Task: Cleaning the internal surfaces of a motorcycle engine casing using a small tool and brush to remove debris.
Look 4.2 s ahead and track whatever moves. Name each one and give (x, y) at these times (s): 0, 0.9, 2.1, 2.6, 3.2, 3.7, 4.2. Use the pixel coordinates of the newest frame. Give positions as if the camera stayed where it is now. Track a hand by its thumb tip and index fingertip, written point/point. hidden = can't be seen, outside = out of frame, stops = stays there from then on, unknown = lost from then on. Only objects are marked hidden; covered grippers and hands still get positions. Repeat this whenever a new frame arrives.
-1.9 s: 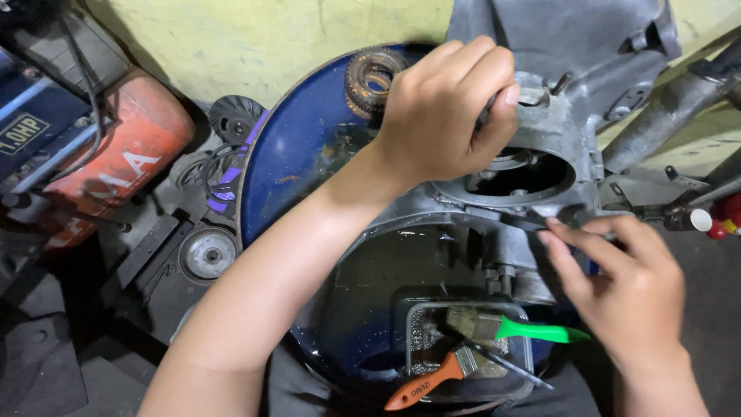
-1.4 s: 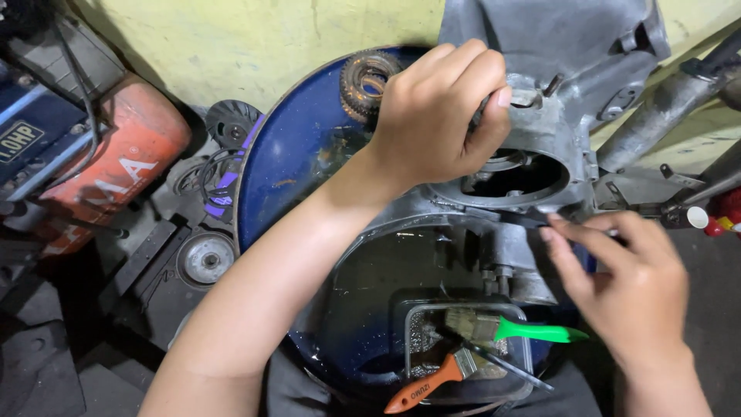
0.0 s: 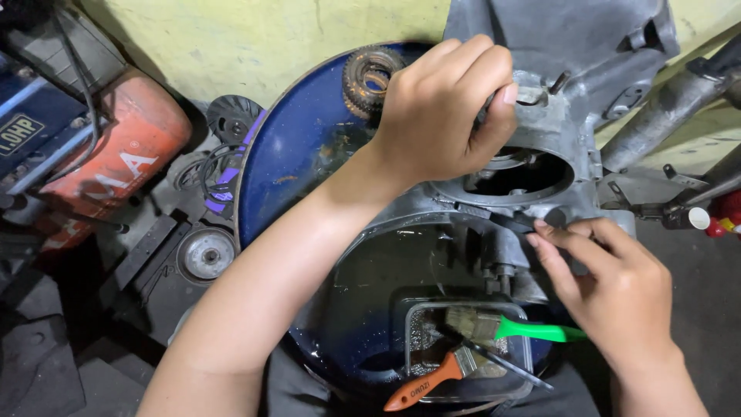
small black toothbrush: (521, 227) (511, 224) (530, 230) (506, 234) (496, 225) (497, 222) (586, 224)
left hand: (507, 84)/(485, 96) (504, 81)/(483, 98) (503, 82)/(484, 98) (503, 84)/(485, 99) (502, 82)/(483, 98) (511, 86)/(489, 97) (531, 226)/(568, 204)
right hand: (535, 238)/(542, 235) (539, 245)/(537, 235) (550, 243)/(552, 228) (525, 243)/(526, 234) (523, 247)/(515, 226) (525, 247)/(517, 220) (562, 218)/(602, 189)

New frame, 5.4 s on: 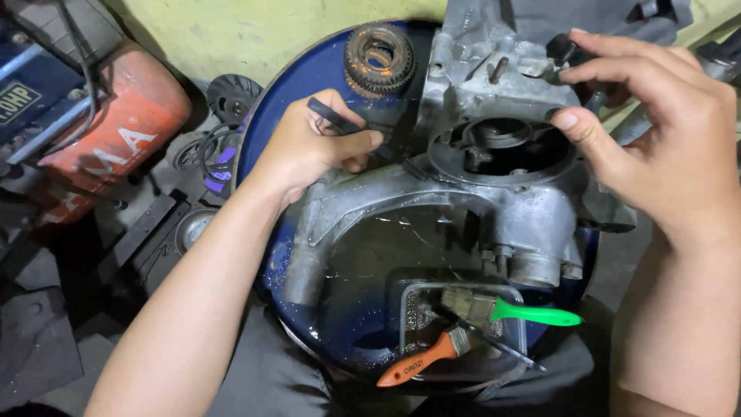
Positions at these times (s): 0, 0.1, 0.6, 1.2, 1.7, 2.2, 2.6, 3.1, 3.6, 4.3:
small black toothbrush: (361, 136) (359, 138) (370, 159) (396, 165) (387, 154) (399, 162) (399, 164) (418, 173) (436, 179) (418, 173)
left hand: (382, 138)/(354, 131) (380, 139)/(342, 125) (380, 159)/(346, 154) (392, 159)/(391, 162) (404, 145)/(371, 148) (410, 152)/(377, 155) (402, 159)/(377, 161) (416, 175)/(394, 172) (443, 179)/(432, 182) (416, 177)/(399, 179)
right hand: (551, 110)/(572, 79) (549, 112)/(570, 81) (556, 112)/(568, 82) (551, 119)/(559, 78) stops

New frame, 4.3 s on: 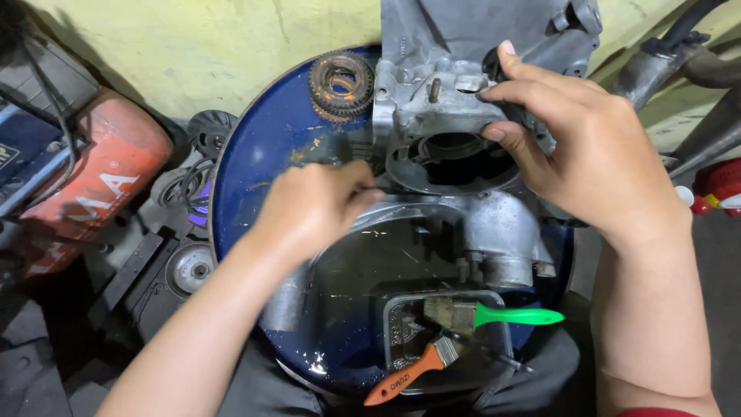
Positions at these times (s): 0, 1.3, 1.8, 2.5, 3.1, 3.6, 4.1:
small black toothbrush: (380, 189) (391, 198) (349, 185) (344, 184) (329, 177) (346, 179) (351, 183)
left hand: (378, 193)/(363, 196) (391, 195)/(362, 204) (345, 173)/(323, 182) (351, 168)/(320, 180) (324, 149)/(304, 171) (343, 155)/(312, 174) (350, 160)/(318, 175)

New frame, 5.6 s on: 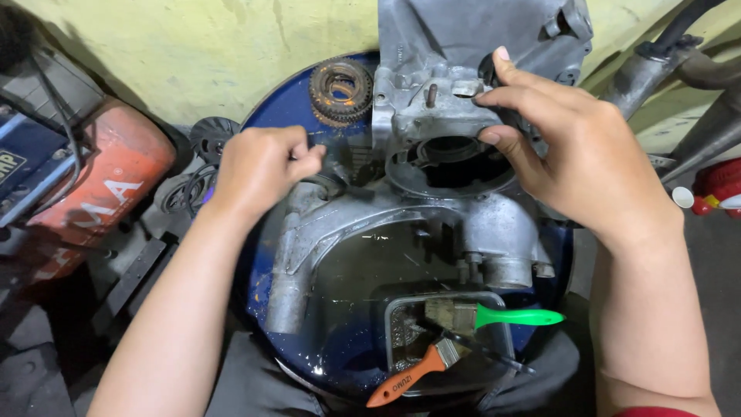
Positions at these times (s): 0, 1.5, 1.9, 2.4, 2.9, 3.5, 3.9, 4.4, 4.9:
small black toothbrush: (321, 174) (326, 190) (326, 190) (301, 189) (312, 190) (341, 193) (325, 199) (366, 213) (383, 204)
left hand: (323, 152)/(291, 169) (330, 171)/(289, 174) (328, 184)/(293, 181) (286, 187)/(285, 187) (308, 180)/(290, 191) (337, 184)/(321, 195) (319, 189)/(310, 193) (380, 201)/(377, 196) (391, 214)/(393, 200)

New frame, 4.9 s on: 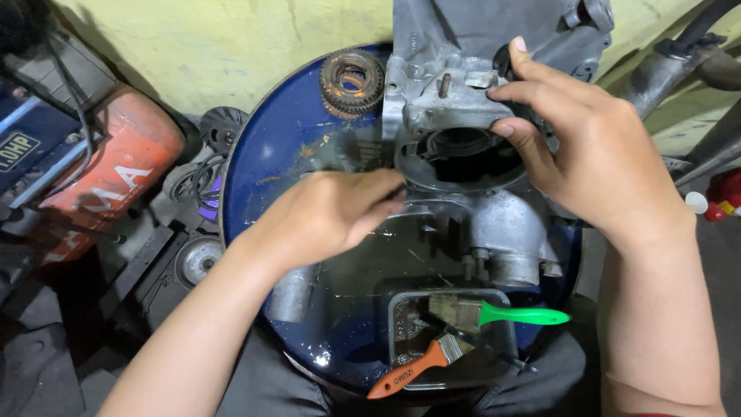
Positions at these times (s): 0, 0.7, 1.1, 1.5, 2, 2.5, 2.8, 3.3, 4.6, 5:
small black toothbrush: (391, 196) (411, 221) (396, 221) (409, 218) (404, 207) (413, 201) (411, 206) (404, 206) (406, 227) (418, 234)
left hand: (400, 206)/(402, 192) (406, 233)/(408, 221) (377, 230)/(418, 218) (392, 226)/(383, 225) (397, 223)/(408, 207) (392, 210)/(417, 197) (392, 216)/(417, 200) (385, 218)/(419, 192) (367, 226)/(423, 221) (424, 223)/(429, 239)

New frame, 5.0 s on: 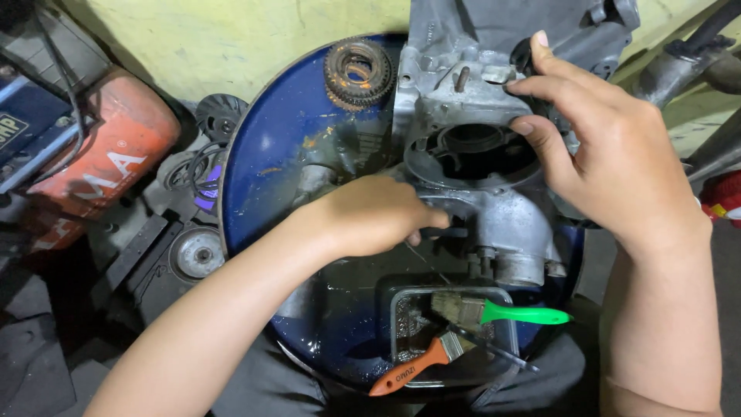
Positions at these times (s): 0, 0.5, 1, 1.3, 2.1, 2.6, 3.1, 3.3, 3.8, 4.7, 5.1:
small black toothbrush: (428, 232) (427, 212) (434, 207) (430, 205) (415, 194) (423, 206) (442, 215) (437, 216) (439, 211) (421, 195) (423, 206)
left hand: (436, 222)/(438, 237) (393, 212)/(439, 206) (389, 203)/(448, 200) (390, 206)/(435, 206) (389, 205)/(410, 189) (368, 206)/(414, 205) (386, 209)/(428, 211) (383, 211)/(420, 217) (388, 206)/(426, 210) (377, 196)/(413, 188) (386, 212)/(402, 209)

